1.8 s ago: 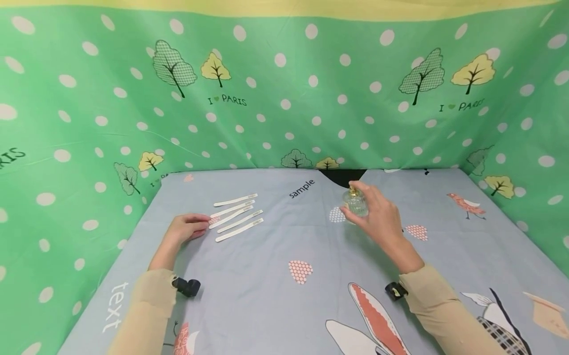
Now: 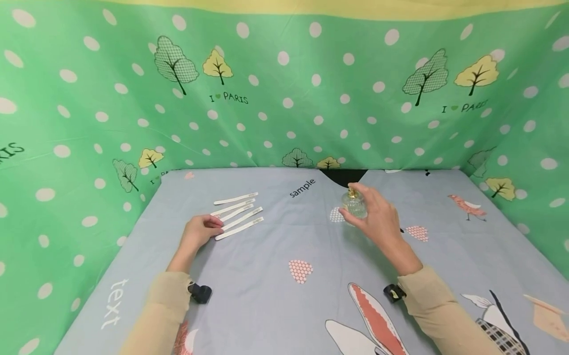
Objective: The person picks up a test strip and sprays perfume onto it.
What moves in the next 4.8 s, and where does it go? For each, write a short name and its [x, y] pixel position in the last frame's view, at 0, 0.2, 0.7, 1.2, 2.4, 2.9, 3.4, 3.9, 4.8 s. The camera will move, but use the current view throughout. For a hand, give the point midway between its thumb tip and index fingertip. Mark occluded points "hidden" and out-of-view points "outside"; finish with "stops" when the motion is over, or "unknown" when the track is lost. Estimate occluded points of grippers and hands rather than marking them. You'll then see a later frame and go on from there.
round glass perfume bottle: [353, 203] [354, 203] [355, 203] [355, 202] [347, 200] [342, 201] [337, 201] [338, 200] [343, 202]
white paper test strip: [241, 219] [241, 219] [241, 217] [246, 207] [271, 196] [282, 195] [292, 196] [295, 198] [246, 201]
left hand: [217, 229] [217, 231] [217, 227] [224, 219] [249, 209] [260, 209] [269, 210] [271, 212] [224, 214]
right hand: [344, 199] [344, 199] [345, 199] [345, 199] [337, 198] [332, 199] [328, 198] [328, 197] [333, 199]

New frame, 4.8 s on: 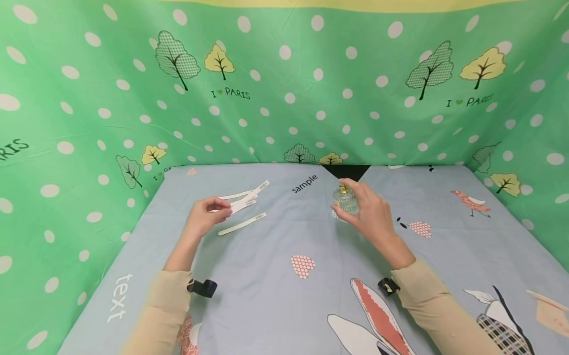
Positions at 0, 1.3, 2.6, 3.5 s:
round glass perfume bottle: [345, 198] [349, 198] [334, 197] [353, 188]
white paper test strip: [248, 197] [237, 216] hidden hidden
white paper test strip: [242, 225] [243, 224] [293, 194] [271, 202]
left hand: [226, 210] [216, 233] [269, 212] [247, 218]
right hand: [336, 195] [340, 195] [323, 195] [349, 184]

